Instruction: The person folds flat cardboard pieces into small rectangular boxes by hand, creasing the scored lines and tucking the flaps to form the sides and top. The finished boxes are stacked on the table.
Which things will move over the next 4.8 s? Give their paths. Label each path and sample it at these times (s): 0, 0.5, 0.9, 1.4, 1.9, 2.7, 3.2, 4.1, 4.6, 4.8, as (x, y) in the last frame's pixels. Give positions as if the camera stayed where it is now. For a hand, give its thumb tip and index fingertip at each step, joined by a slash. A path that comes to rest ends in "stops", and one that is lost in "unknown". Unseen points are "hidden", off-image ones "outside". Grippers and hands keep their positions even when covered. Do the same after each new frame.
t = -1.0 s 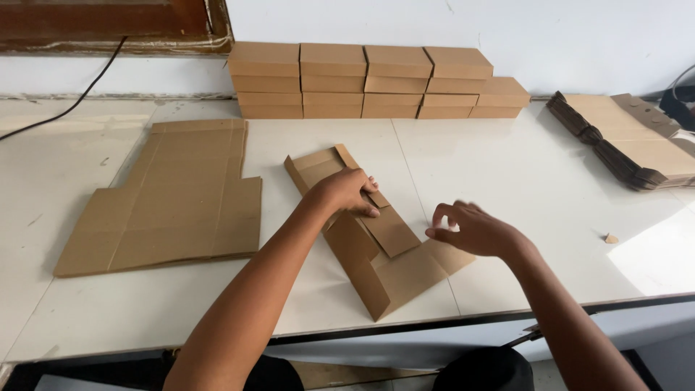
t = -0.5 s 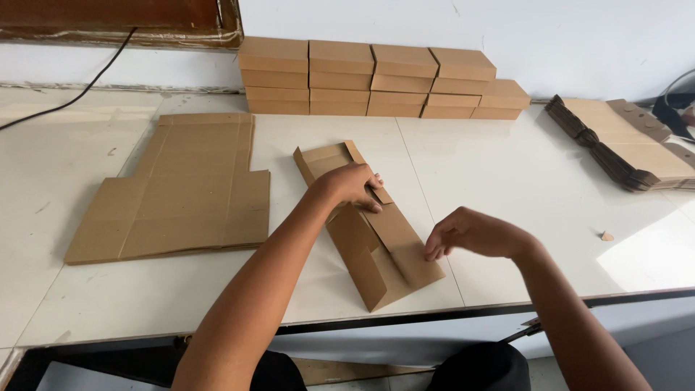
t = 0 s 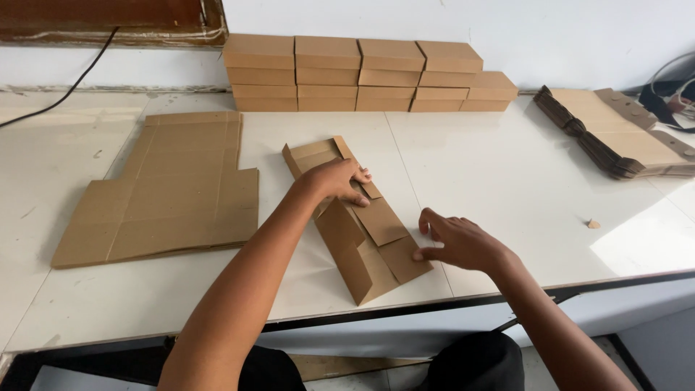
brown cardboard folding box: (356, 223) (368, 241) (364, 237) (351, 225) (340, 206) (349, 194) (346, 187) (347, 167) (356, 164) (355, 165)
left hand: (367, 205)/(369, 181) (350, 168)/(355, 156) (395, 306)/(368, 229) (385, 292)/(358, 245) (342, 241)/(334, 204) (347, 215)/(320, 206) (318, 205)/(304, 167) (328, 159)/(285, 135) (327, 150)/(306, 123) (326, 143)/(297, 106)
right hand: (421, 257)/(425, 235) (442, 256)/(440, 253) (420, 301)/(391, 211) (387, 249)/(370, 208) (379, 196)/(380, 191) (394, 194)/(379, 194) (383, 195)/(383, 166) (388, 177)/(368, 150) (390, 181)/(382, 153) (390, 182)/(375, 158)

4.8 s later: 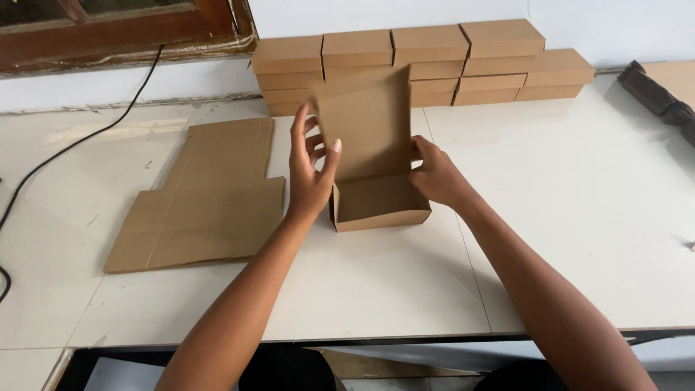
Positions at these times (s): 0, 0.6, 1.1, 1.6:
brown cardboard folding box: (372, 163) (372, 177) (375, 179) (380, 180)
left hand: (336, 143)/(305, 105) (328, 138)/(324, 113) (327, 141)/(333, 115) (323, 142)/(338, 115)
right hand: (414, 180)/(398, 154) (412, 167)/(410, 98) (421, 139)/(428, 114) (421, 136)/(421, 106)

